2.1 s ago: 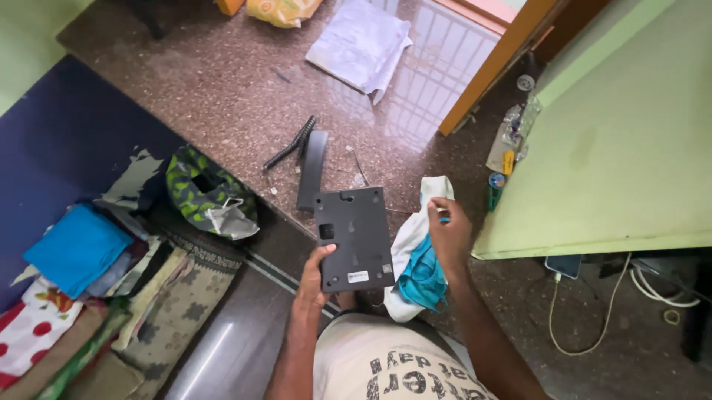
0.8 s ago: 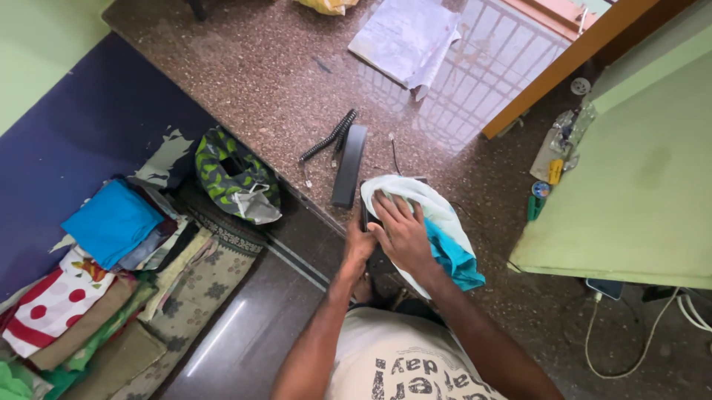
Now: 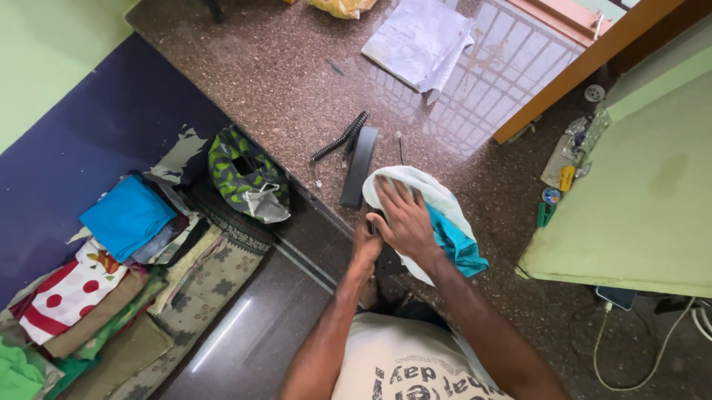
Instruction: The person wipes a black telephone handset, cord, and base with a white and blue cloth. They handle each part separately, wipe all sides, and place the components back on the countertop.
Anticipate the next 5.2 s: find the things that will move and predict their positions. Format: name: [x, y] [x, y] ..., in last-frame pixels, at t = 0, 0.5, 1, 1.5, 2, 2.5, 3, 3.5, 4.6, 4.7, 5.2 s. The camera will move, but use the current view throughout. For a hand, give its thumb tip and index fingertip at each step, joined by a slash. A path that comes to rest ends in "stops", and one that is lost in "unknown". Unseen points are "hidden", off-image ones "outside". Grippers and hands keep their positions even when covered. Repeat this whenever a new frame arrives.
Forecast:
white and blue cloth: [428, 224] [437, 229] [450, 228] [445, 231] [446, 231] [442, 229] [436, 227] [437, 227] [431, 217] [433, 222] [447, 232]
right hand: [370, 216]/[377, 181] [388, 212]/[395, 185] [415, 198]/[419, 173] [404, 218]/[407, 192] [396, 194]/[403, 183] [396, 185]/[403, 176] [395, 194]/[396, 182] [385, 211]/[391, 187] [373, 211]/[370, 185] [380, 213]/[383, 182] [416, 240]/[415, 221]

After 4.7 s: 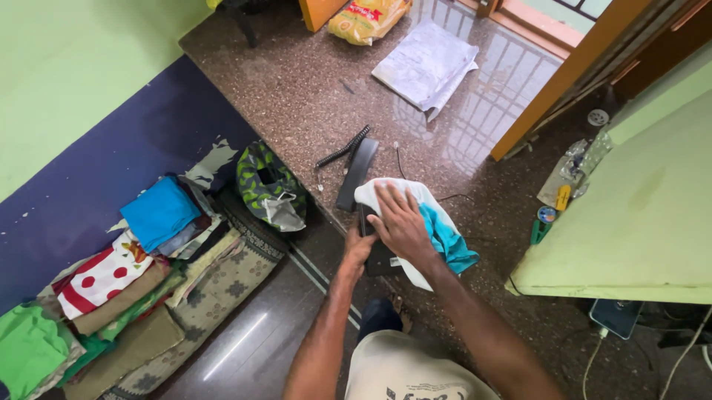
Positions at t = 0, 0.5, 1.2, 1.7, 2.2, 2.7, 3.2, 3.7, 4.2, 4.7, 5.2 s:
white and blue cloth: [421, 230] [434, 241] [448, 235] [446, 234] [441, 233] [427, 228] [424, 226] [425, 228] [423, 231] [428, 238] [428, 235]
right hand: [371, 218]/[375, 190] [405, 247]/[405, 228] [472, 195]/[468, 183] [418, 204]/[418, 192] [399, 218]/[404, 206] [375, 206]/[371, 203] [364, 205]/[367, 198] [364, 204]/[373, 201] [373, 206]/[374, 200] [372, 210]/[376, 205] [372, 198]/[376, 196]

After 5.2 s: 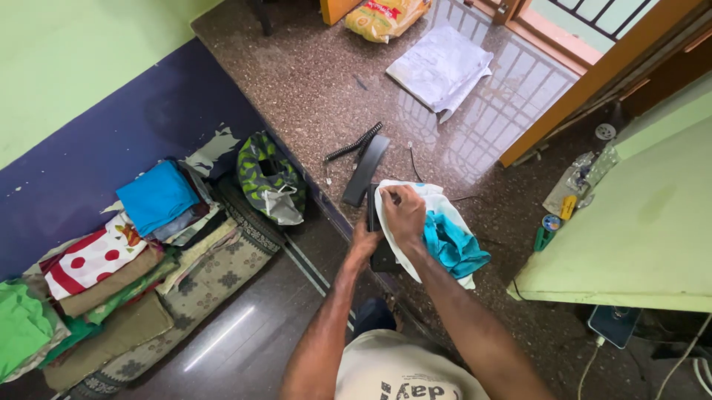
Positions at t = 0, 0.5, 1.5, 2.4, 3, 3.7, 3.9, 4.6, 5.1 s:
white and blue cloth: [434, 232] [435, 236] [437, 234] [429, 231] [423, 222] [425, 222] [424, 226] [437, 231] [449, 241]
right hand: [382, 191]/[385, 190] [380, 196]/[385, 199] [379, 214]/[382, 197] [367, 199]/[384, 191] [370, 200]/[369, 186] [375, 199]/[380, 187] [375, 211]/[372, 198] [394, 211]/[407, 188] [426, 203]/[430, 195]

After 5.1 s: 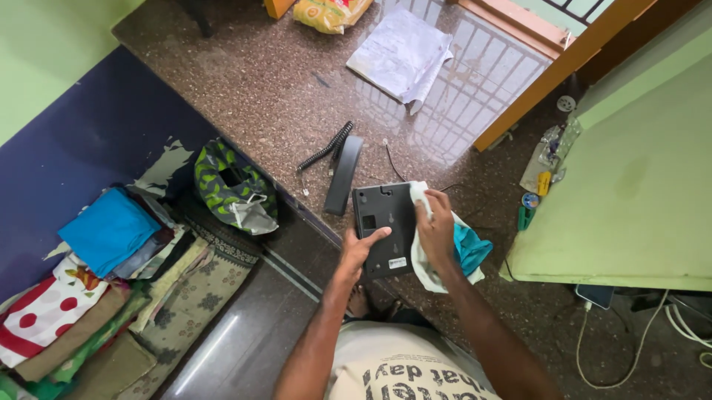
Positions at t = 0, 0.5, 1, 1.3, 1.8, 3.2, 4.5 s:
white and blue cloth: [447, 239] [444, 238] [442, 240] [439, 242] [438, 242] [440, 242] [430, 234]
right hand: [419, 203]/[421, 195] [411, 195]/[409, 194] [411, 192]/[416, 194] [410, 199]/[414, 193] [411, 201]/[412, 194] [413, 199]/[416, 196] [380, 247]/[373, 219]

